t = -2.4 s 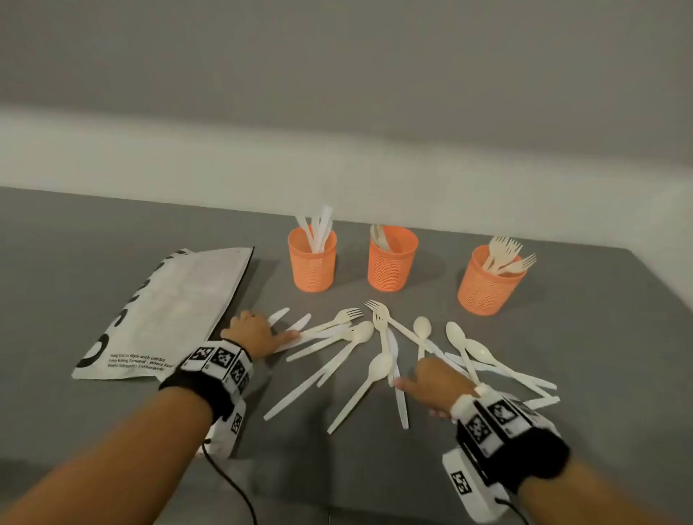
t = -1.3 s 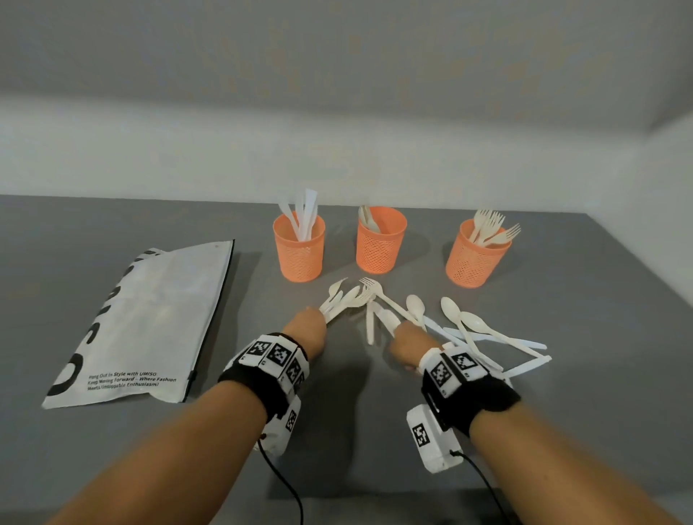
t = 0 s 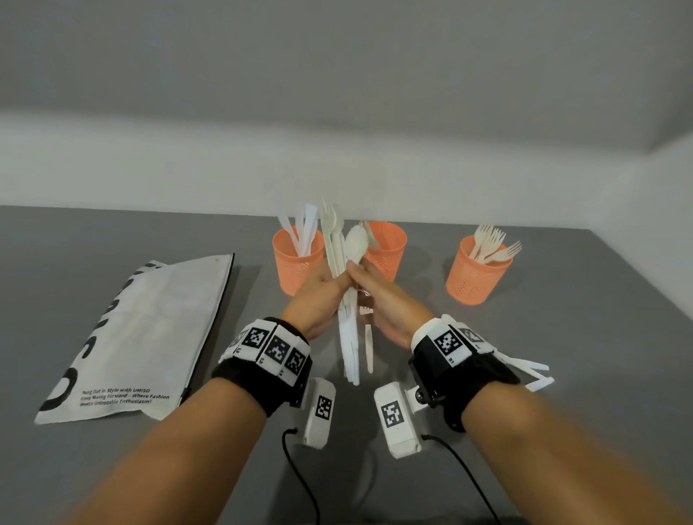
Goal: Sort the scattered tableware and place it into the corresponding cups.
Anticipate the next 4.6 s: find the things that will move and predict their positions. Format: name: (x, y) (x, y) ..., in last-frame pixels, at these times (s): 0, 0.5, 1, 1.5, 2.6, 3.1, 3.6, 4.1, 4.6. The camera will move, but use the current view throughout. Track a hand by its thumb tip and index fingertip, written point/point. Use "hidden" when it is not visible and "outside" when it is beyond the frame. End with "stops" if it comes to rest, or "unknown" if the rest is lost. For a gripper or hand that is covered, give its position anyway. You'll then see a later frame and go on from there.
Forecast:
bunch of mixed plastic cutlery: (345, 284) (324, 274) (332, 260) (305, 261) (243, 259) (239, 246) (272, 263) (317, 276) (355, 291)
few white plastic knives: hidden hidden hidden (362, 301) (298, 229) (296, 230) hidden hidden hidden
white plastic knife: hidden hidden hidden hidden (279, 307) (315, 305) (323, 198) hidden hidden
cream plastic forks: hidden hidden hidden hidden hidden hidden hidden (335, 233) (369, 237)
left hand: (360, 266)/(370, 268) (332, 249)/(329, 237) (337, 238)/(336, 229) (307, 242)/(308, 227) (252, 244)/(257, 243) (241, 226)/(249, 226) (287, 264)/(285, 267) (345, 271)/(333, 281) (378, 272)/(383, 266)
right hand: (346, 265)/(336, 256) (358, 313)/(352, 307) (380, 300)/(379, 305) (363, 307)/(354, 311) (306, 211)/(312, 186) (324, 314)/(310, 313) (320, 221)/(314, 210) (330, 229)/(318, 239) (354, 248)/(366, 254)

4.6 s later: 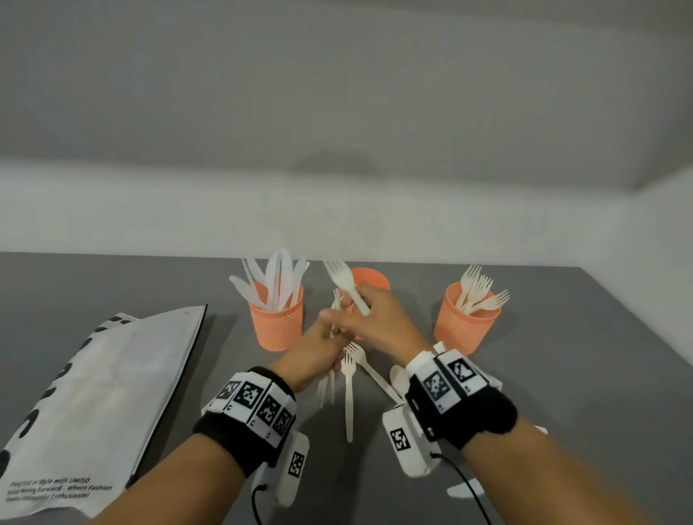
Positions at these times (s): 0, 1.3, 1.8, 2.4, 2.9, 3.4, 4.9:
cream plastic forks: (349, 286) (465, 291) hidden hidden hidden hidden hidden
pair of cream plastic forks: (352, 388) (352, 388) (352, 388) (345, 397) (339, 405) (346, 427) (344, 417)
bunch of plastic spoons and knives: (479, 424) (479, 424) (479, 424) (479, 424) (479, 424) (450, 421) (438, 400)

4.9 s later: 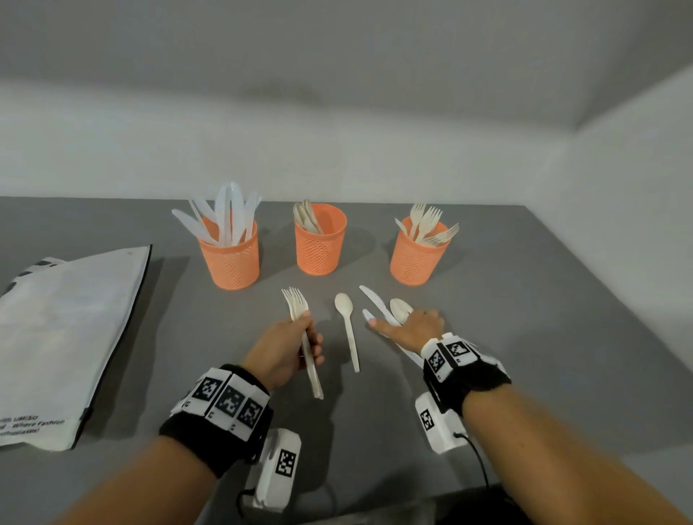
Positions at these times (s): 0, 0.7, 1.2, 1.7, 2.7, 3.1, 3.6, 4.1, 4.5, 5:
pair of cream plastic forks: (304, 341) (280, 326) (296, 341) hidden hidden hidden (191, 279) (243, 252) (283, 232) (430, 203)
bunch of plastic spoons and knives: (392, 319) (323, 302) (291, 286) (243, 272) (245, 297) (242, 307) (195, 296) (209, 283) (252, 286) (316, 275)
few white plastic knives: hidden hidden hidden (291, 290) (271, 230) (250, 240) (257, 153) (229, 209) stops
left hand: (309, 312)/(315, 328) (292, 297)/(298, 313) (310, 278)/(313, 295) (270, 258)/(264, 251) (266, 280)/(268, 264) (266, 288)/(270, 270) (217, 261)/(219, 266) (241, 274)/(239, 271) (284, 278)/(286, 280) (341, 253)/(355, 251)
right hand: (374, 319)/(409, 309) (300, 311)/(311, 322) (283, 327)/(270, 316) (304, 309)/(307, 283) (254, 261)/(260, 264) (229, 262)/(227, 264) (248, 147)/(242, 140) (201, 232)/(208, 238) (280, 214)/(277, 218) (431, 179)/(435, 192)

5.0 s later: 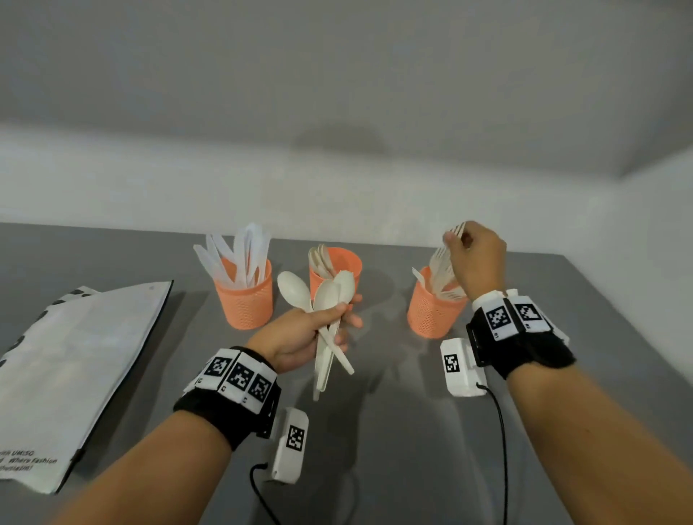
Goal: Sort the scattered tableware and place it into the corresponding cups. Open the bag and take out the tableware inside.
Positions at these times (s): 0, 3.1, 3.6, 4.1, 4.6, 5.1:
white zip bag: (76, 373) hidden hidden hidden (309, 381) (318, 358)
pair of cream plastic forks: (449, 254) (443, 276) hidden hidden hidden hidden
bunch of plastic spoons and knives: (325, 323) (339, 260) stops

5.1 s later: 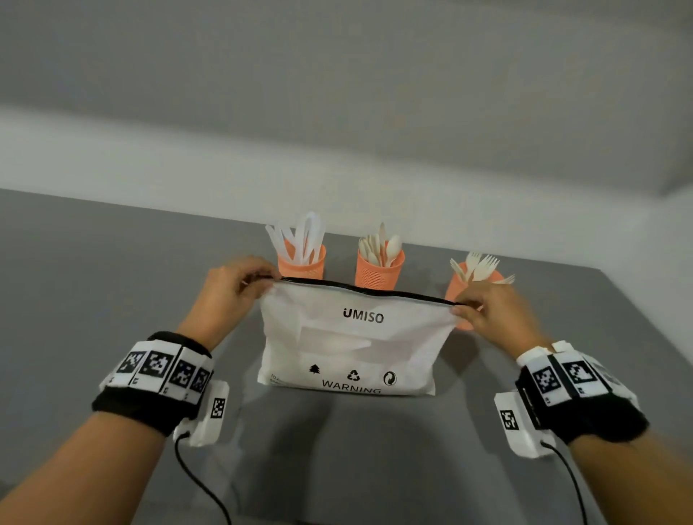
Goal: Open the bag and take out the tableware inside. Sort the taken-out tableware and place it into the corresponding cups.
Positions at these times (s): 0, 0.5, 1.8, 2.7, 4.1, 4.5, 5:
white zip bag: (355, 339) (358, 345) (357, 376) (357, 363) (339, 366) (320, 366) (336, 355)
large bundle of plastic cutlery: hidden hidden (351, 376) (370, 365) (343, 318) (272, 257) (274, 289)
left hand: (269, 284)/(286, 283) (290, 280)/(273, 292) (320, 386)/(341, 344) (340, 381)/(347, 363) (333, 350)/(340, 332) (306, 280)/(309, 267) (303, 307)/(298, 295)
right hand: (453, 308)/(456, 310) (453, 313)/(455, 316) (387, 439)/(385, 429) (415, 385)/(403, 345) (429, 357)/(415, 349) (347, 407)/(325, 333) (318, 377)/(294, 343)

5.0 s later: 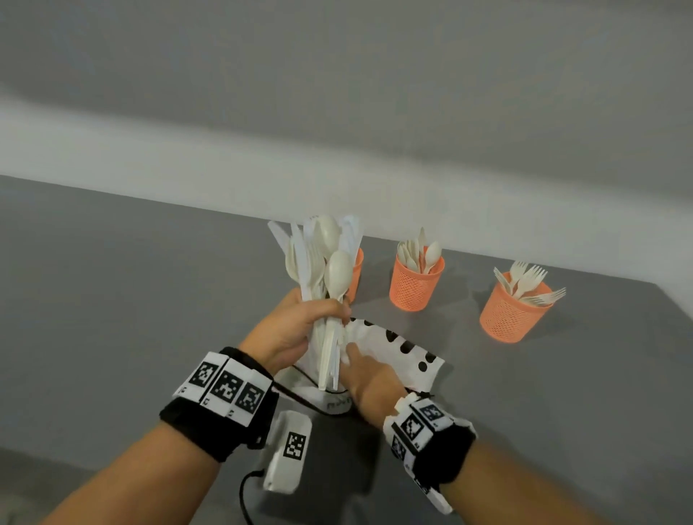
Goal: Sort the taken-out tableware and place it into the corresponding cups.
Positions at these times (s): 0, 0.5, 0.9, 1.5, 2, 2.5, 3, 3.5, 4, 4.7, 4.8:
white zip bag: (374, 363) (359, 369) stops
large bundle of plastic cutlery: (322, 294) (322, 296) (327, 270) (321, 239) (343, 238) (325, 232) (318, 234) (279, 228) (286, 231) (320, 235) (324, 236)
several translucent white plastic knives: hidden hidden hidden hidden (362, 205) (378, 237) (368, 237) (357, 245) (351, 208) hidden hidden
left hand: (350, 314)/(345, 301) (352, 296)/(356, 290) (348, 261)/(369, 254) (346, 226)/(355, 229) (370, 237)/(372, 231) (354, 221)/(351, 220) (345, 226)/(345, 219) (309, 223)/(308, 217) (312, 225)/(311, 229) (346, 237)/(353, 224) (350, 244)/(356, 222)
right hand: (355, 383)/(331, 347) (356, 312)/(350, 307) (338, 268)/(340, 264) (329, 246)/(338, 238) (379, 227)/(374, 223) (363, 265)/(365, 248) (367, 260)/(374, 266) (362, 259)/(357, 263) (338, 210)/(340, 202) (317, 224)/(330, 231) (325, 224)/(331, 231)

